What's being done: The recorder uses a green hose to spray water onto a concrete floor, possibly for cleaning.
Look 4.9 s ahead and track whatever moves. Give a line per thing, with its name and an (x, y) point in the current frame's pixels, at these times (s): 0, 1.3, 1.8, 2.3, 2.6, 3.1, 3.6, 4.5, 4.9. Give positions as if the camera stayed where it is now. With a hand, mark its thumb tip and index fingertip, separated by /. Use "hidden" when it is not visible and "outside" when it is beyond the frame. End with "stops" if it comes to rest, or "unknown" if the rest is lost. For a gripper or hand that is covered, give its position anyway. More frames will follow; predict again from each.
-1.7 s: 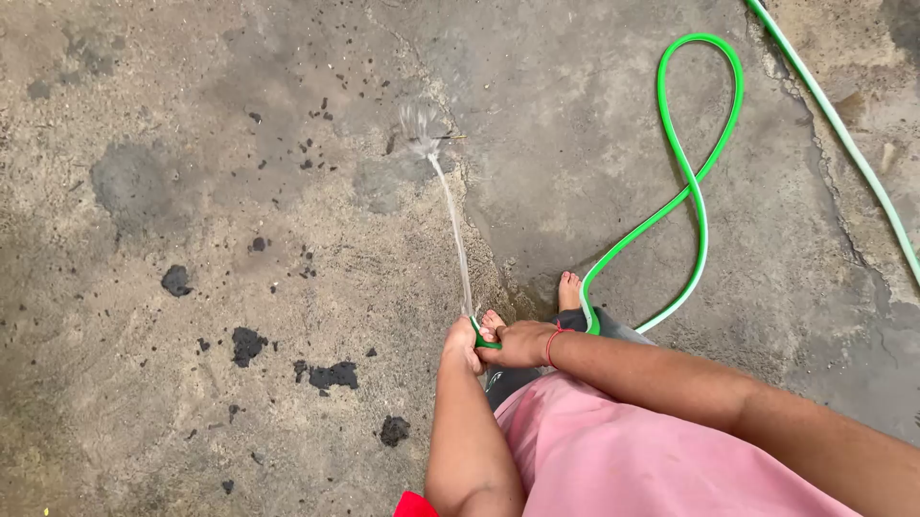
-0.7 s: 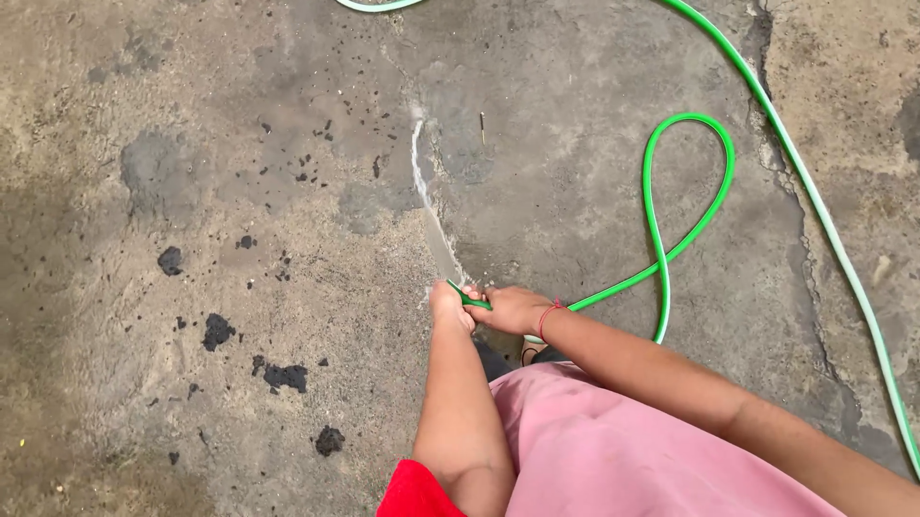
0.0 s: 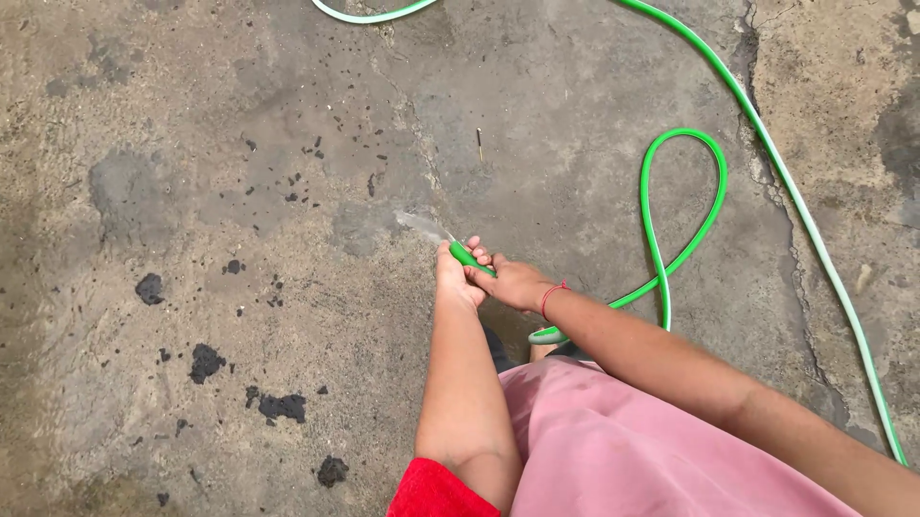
green garden hose: (467, 258) (498, 204) (542, 196) (540, 178) (519, 147) (448, 126) (444, 112) (540, 109) (553, 131)
left hand: (445, 241)/(475, 242) (492, 196)/(502, 205) (512, 187)/(534, 195) (516, 170)/(537, 180) (496, 137)/(514, 146) (425, 123)/(443, 125) (414, 117)/(433, 114) (505, 115)/(527, 112) (524, 147)/(547, 137)
right hand: (465, 270)/(496, 265) (489, 202)/(496, 237) (551, 183)/(559, 205) (551, 167)/(568, 189) (520, 131)/(541, 151) (441, 110)/(473, 129) (438, 97)/(480, 120) (553, 86)/(546, 73) (574, 108)/(569, 108)

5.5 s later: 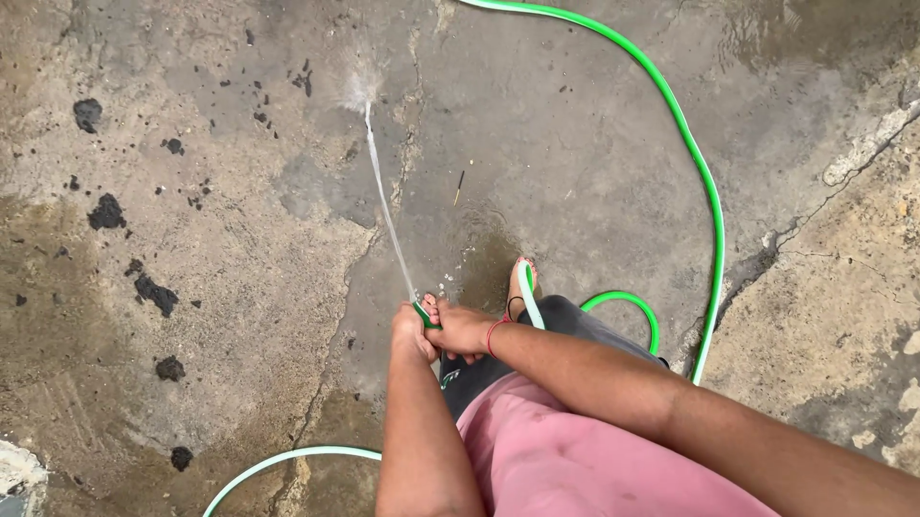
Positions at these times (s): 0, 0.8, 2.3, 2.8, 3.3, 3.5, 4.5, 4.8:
green garden hose: (425, 319) (344, 366) (261, 313) (168, 263) (203, 324) (194, 346) (153, 335) (149, 303)
left hand: (414, 301)/(428, 305) (343, 342)/(351, 353) (241, 295)/(266, 292) (159, 246)/(180, 249) (191, 309)/(212, 308) (182, 333)/(200, 331) (152, 321)/(164, 322) (143, 292)/(157, 292)
right hand: (428, 334)/(441, 321) (334, 388)/(352, 365) (239, 324)/(251, 285) (137, 280)/(164, 232) (167, 342)/(215, 310) (166, 365)/(213, 331) (114, 358)/(182, 333) (121, 320)/(183, 302)

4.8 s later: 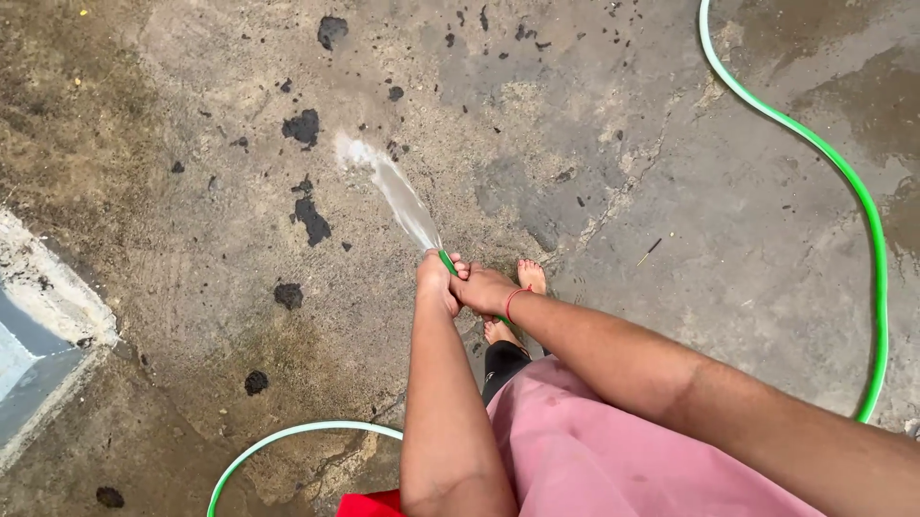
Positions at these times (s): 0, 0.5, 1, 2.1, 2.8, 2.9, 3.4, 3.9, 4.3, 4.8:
green garden hose: (448, 264) (444, 273) (420, 269) (321, 264) (289, 173) (293, 162) (296, 122) (242, 140) (196, 140) (224, 178)
left hand: (435, 248)/(454, 256) (437, 264)/(453, 268) (410, 255)/(431, 266) (316, 252)/(331, 255) (294, 170)/(301, 173) (298, 156)/(303, 158) (299, 117)/(306, 122) (252, 137)/(257, 141) (200, 132)/(213, 139) (236, 174)/(238, 179)
right hand: (443, 276)/(476, 276) (442, 281)/(474, 280) (404, 277)/(443, 271) (304, 274)/(348, 264) (266, 177)/(314, 186) (270, 161)/(319, 172) (270, 120)/(311, 141) (209, 136)/(258, 159) (155, 136)/(213, 155) (190, 177)/(237, 201)

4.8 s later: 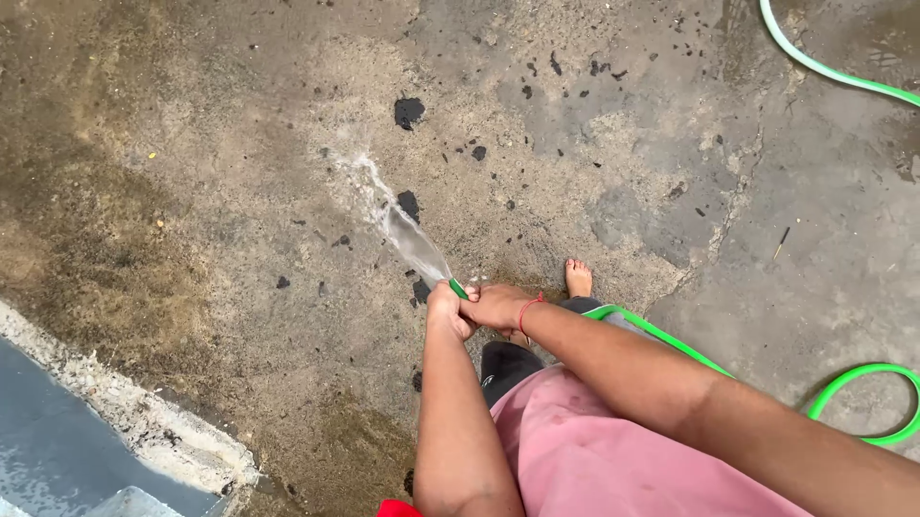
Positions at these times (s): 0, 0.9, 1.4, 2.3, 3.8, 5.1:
green garden hose: (459, 290) (581, 314) (605, 320) (563, 281) (457, 208) (252, 196)
left hand: (453, 282)/(464, 287) (566, 293)/(579, 306) (583, 296)/(600, 311) (554, 257)/(568, 275) (456, 198)/(462, 203) (258, 192)/(259, 192)
right hand: (451, 302)/(482, 310) (589, 330)/(600, 331) (619, 344)/(619, 336) (559, 297)/(562, 297) (456, 220)/(477, 217) (234, 199)/(272, 192)

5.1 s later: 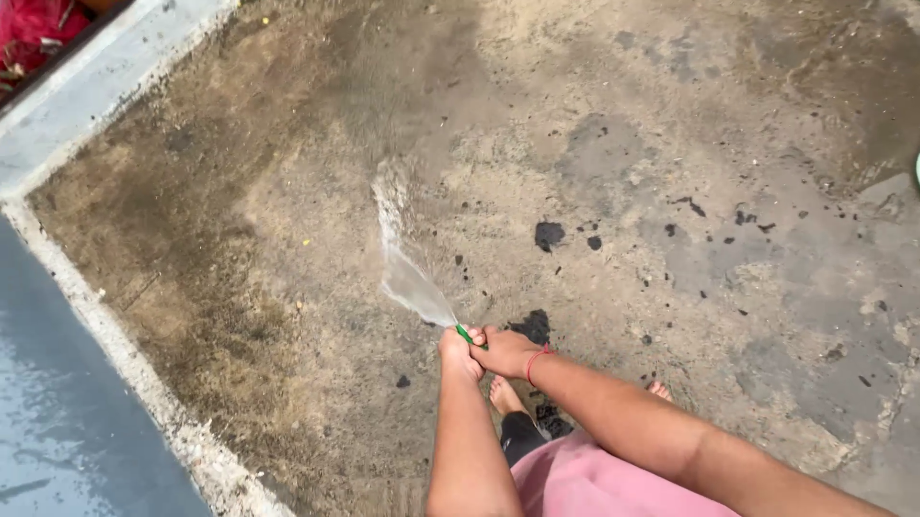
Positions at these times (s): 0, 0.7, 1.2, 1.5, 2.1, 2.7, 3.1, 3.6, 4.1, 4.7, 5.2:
green garden hose: (466, 336) (455, 312) (498, 233) (525, 212) (561, 207) (581, 200) (640, 183) (694, 173) (758, 165) (784, 120) (812, 86)
left hand: (461, 327)/(465, 329) (450, 302)/(459, 303) (490, 224)/(500, 232) (518, 208)/(526, 214) (558, 184)/(567, 205) (583, 179)/(589, 199) (638, 161)/(642, 183) (684, 141)/(692, 167) (755, 138)/(758, 160) (785, 102)/(783, 121) (813, 75)/(811, 98)
right hand: (468, 347)/(488, 336) (458, 324)/(474, 294) (502, 240)/(518, 219) (529, 217)/(545, 205) (555, 204)/(578, 200) (575, 191)/(602, 193) (645, 170)/(662, 172) (708, 160)/(709, 166) (776, 147)/(773, 158) (800, 95)/(796, 115) (837, 51)/(831, 77)

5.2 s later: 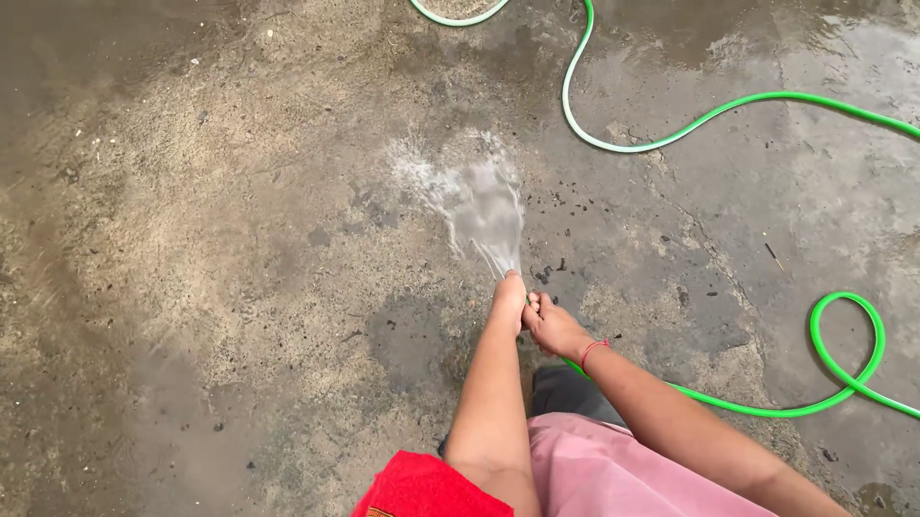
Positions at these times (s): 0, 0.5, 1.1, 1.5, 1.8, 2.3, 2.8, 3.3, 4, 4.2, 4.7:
green garden hose: (526, 302) (525, 235) (576, 161) (603, 134) (607, 103) (563, 41) outside outside outside outside outside
left hand: (509, 270)/(527, 285) (506, 214)/(520, 223) (555, 140)/(569, 153) (581, 112)/(596, 128) (586, 75)/(603, 95) (542, 24)/(556, 38) outside outside outside outside outside
right hand: (524, 302)/(533, 294) (526, 232)/(530, 235) (584, 153)/(582, 160) (612, 122)/(608, 133) (615, 92)/(620, 89) (566, 19)/(573, 27) outside outside outside outside outside

